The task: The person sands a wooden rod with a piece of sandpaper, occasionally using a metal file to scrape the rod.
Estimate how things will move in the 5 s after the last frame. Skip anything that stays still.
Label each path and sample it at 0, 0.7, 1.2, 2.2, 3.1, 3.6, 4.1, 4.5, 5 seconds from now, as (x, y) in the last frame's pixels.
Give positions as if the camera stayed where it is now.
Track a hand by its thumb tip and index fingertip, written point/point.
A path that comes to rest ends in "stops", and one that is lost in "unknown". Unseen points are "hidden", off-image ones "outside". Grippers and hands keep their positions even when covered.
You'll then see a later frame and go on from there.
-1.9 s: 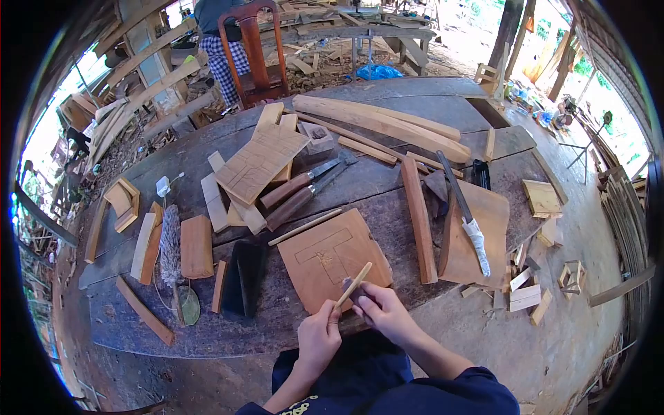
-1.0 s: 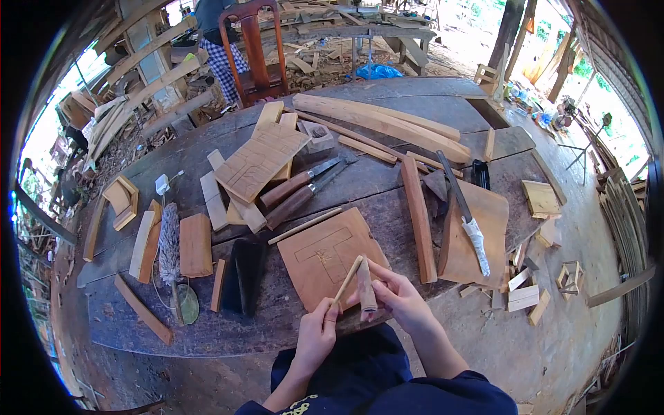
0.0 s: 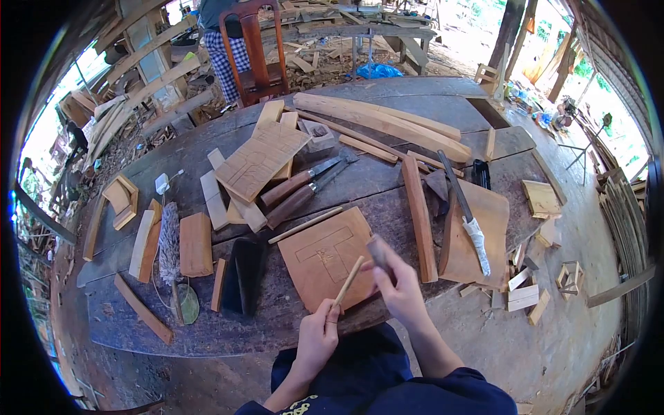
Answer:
thin pale wooden rod: (348, 283) (350, 298) (346, 292) (362, 309) (369, 312) (360, 309) (366, 313) (354, 311) (346, 297)
folded brown sandpaper: (381, 257) (376, 262) (348, 297) (376, 272) (379, 283) (361, 299) (372, 271) (355, 268) (352, 290)
left hand: (335, 307)/(337, 313) (349, 315)/(348, 306) (344, 314)/(341, 304) (344, 322)/(340, 345) (360, 330)/(367, 349) (346, 321)/(348, 340) (358, 338)/(349, 350) (350, 336)/(341, 350) (345, 310)/(346, 310)
right hand: (375, 268)/(372, 241) (373, 265)/(368, 244) (351, 300)/(339, 282) (379, 279)/(371, 258) (380, 291)/(378, 268) (366, 302)/(355, 284) (372, 283)/(363, 261) (359, 276)/(348, 254) (356, 293)/(342, 275)

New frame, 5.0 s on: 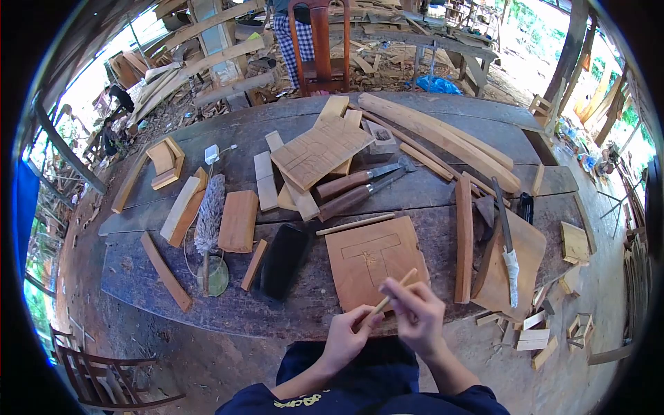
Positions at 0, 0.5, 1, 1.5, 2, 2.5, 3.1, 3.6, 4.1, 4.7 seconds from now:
thin pale wooden rod: (384, 302) (385, 306) (391, 299) (385, 297) (392, 302) (378, 290) (366, 284) (372, 287) (390, 297) (377, 288)
folded brown sandpaper: (395, 296) (420, 276) (427, 271) (401, 295) (405, 290) (404, 293) (409, 286) (408, 280) (414, 286) (414, 288)
left hand: (380, 314)/(380, 314) (379, 321)/(377, 311) (380, 317)/(381, 318) (369, 315)/(366, 318) (374, 320)/(370, 321) (362, 310)/(358, 312) (350, 303)/(348, 307) (360, 305)/(359, 316) (374, 311)/(379, 326) (363, 304)/(367, 323)
right hand: (397, 299)/(390, 280) (412, 284)/(408, 263) (433, 266)/(424, 251) (409, 284)/(385, 282) (416, 281)/(392, 278) (412, 281)/(389, 278) (417, 275)/(400, 268) (415, 273)/(404, 260) (421, 277)/(403, 268) (425, 279)/(401, 273)

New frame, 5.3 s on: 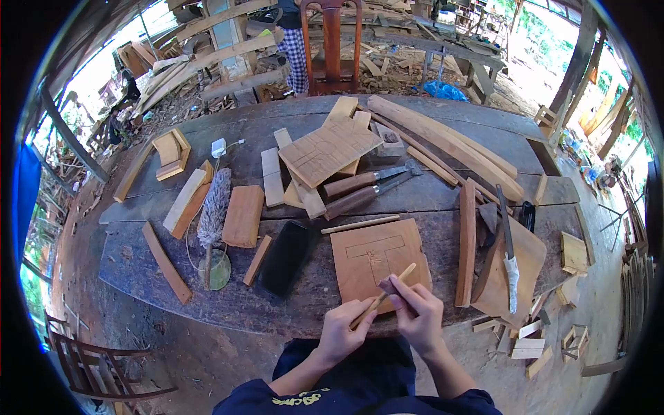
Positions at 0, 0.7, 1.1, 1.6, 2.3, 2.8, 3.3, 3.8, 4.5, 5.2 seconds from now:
thin pale wooden rod: (382, 296) (388, 295) (400, 298) (389, 299) (383, 307) (385, 288) (382, 290) (382, 292) (383, 297) (377, 290)
folded brown sandpaper: (394, 292) (396, 292) (432, 266) (403, 281) (390, 291) (429, 277) (390, 290) (413, 273) (417, 280) (413, 272)
left hand: (376, 313)/(375, 299) (379, 310)/(379, 297) (383, 310)/(393, 317) (374, 304)/(390, 328) (372, 328)/(362, 340) (375, 302)/(373, 294) (371, 304)/(373, 290) (372, 307)/(373, 291) (371, 310)/(369, 296) (366, 303)/(368, 292)
right hand: (401, 292)/(400, 272) (400, 297)/(395, 276) (428, 271)/(434, 249) (409, 283)/(410, 261) (394, 300)/(392, 279) (431, 281)/(435, 261) (395, 290)/(394, 277) (410, 276)/(410, 263) (417, 288)/(419, 271) (413, 272)/(420, 254)

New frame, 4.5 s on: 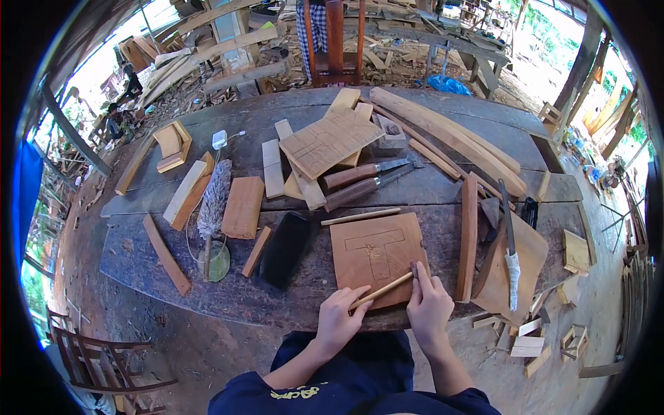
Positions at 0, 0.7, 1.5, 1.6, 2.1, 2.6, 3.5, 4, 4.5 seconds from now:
thin pale wooden rod: (382, 290) (376, 283) (375, 285) (375, 285) (375, 284) (378, 288) (382, 288) (399, 295) (404, 295)
folded brown sandpaper: (417, 274) (412, 265) (403, 264) (388, 276) (408, 260) (411, 266) (395, 279) (434, 272) (471, 270)
left hand: (369, 303)/(367, 289) (365, 296)/(367, 285) (366, 297)/(366, 289) (366, 298)/(366, 289) (365, 297)/(365, 290) (360, 291)/(364, 286) (367, 300)/(378, 296) (381, 308)/(385, 304) (369, 304)/(369, 304)
right hand: (417, 282)/(419, 265) (413, 266)/(420, 247) (403, 265)/(402, 253) (390, 277)/(388, 265) (401, 263)/(401, 251) (412, 266)/(417, 250) (398, 285)/(397, 266) (421, 275)/(415, 274) (458, 266)/(452, 274)

